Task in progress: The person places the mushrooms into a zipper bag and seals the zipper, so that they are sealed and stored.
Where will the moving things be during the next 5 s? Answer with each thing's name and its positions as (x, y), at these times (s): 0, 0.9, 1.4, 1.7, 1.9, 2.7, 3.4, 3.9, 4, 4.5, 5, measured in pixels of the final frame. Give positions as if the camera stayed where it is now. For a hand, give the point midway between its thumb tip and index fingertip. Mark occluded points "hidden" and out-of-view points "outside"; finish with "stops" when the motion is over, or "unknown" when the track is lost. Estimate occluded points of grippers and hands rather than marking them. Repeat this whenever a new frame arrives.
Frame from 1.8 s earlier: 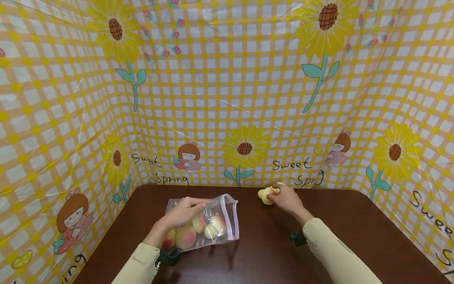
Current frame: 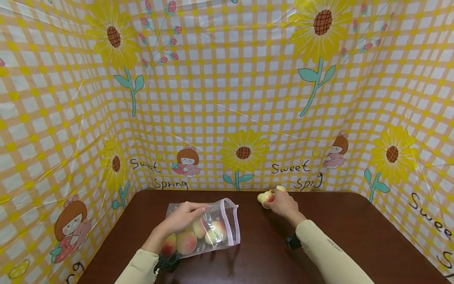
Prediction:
pale yellow mushroom with red-tipped cap: (267, 200) (266, 200) (266, 200) (267, 201) (267, 202) (266, 201) (265, 202) (266, 203) (266, 204) (260, 203) (253, 206)
right hand: (279, 196) (277, 198) (277, 201) (278, 203) (278, 203) (279, 202) (278, 203) (278, 204) (278, 203) (272, 203) (266, 207)

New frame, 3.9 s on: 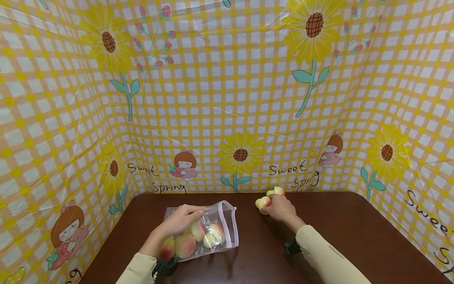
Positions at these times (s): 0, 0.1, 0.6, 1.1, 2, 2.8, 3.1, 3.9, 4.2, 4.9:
pale yellow mushroom with red-tipped cap: (265, 204) (264, 205) (258, 204) (251, 207) (240, 215) (231, 221) (224, 222) (215, 227) stops
right hand: (276, 204) (276, 204) (270, 204) (264, 207) (253, 214) (243, 222) (239, 223) (234, 225) (233, 225) (238, 228)

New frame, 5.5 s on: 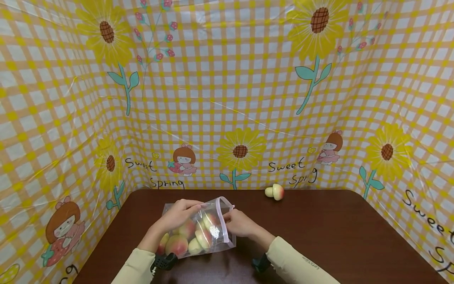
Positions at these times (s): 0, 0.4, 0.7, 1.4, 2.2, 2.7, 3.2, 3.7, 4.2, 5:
right hand: (227, 224) (237, 221) (247, 214) (264, 200) (276, 189) (280, 187) (284, 185) (288, 186) (289, 187) (288, 190)

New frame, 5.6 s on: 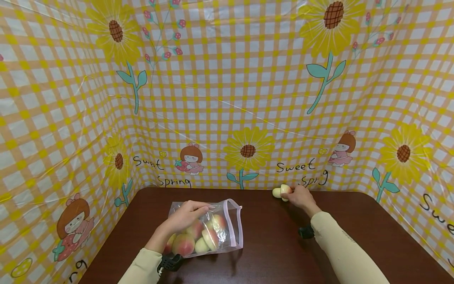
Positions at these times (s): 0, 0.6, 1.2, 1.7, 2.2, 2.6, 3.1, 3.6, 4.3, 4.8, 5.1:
pale yellow mushroom with red-tipped cap: (283, 192) (283, 194) (283, 196) (280, 197) (275, 199) (269, 200) (263, 205) (256, 208) (247, 216) (242, 221) (239, 223)
right hand: (297, 191) (297, 195) (297, 199) (294, 198) (289, 199) (284, 200) (278, 202) (271, 205) (262, 212) (255, 218) (252, 221)

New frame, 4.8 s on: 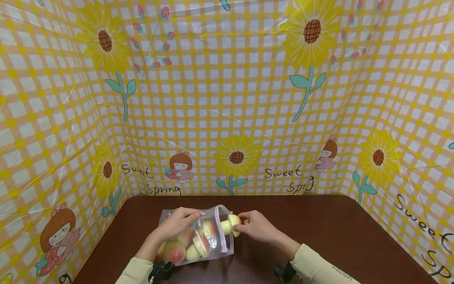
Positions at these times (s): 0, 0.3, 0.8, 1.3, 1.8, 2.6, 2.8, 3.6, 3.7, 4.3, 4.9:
pale yellow mushroom with red-tipped cap: (207, 229) (206, 228) (205, 226) (205, 223) stops
pale yellow mushroom with red-tipped cap: (231, 226) (228, 228) (224, 230) (220, 232) (214, 234) (210, 235) (210, 236) (208, 235) (209, 235) (210, 238) (211, 239)
left hand: (215, 213) (215, 214) (214, 213) (215, 213) (217, 212) (217, 211) (216, 211) (219, 213) (220, 214) (225, 219) (227, 224)
right hand: (245, 222) (242, 225) (238, 227) (234, 231) (232, 232) (230, 233) (225, 234) (243, 227) (245, 225) (252, 220) (252, 216)

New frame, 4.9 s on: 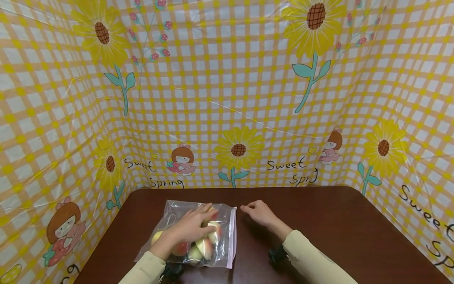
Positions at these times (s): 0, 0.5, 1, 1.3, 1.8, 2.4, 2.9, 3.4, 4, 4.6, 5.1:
left hand: (230, 217) (230, 218) (231, 208) (232, 203) (240, 201) (244, 203) (244, 203) (244, 204) (245, 203) (245, 203) (245, 200)

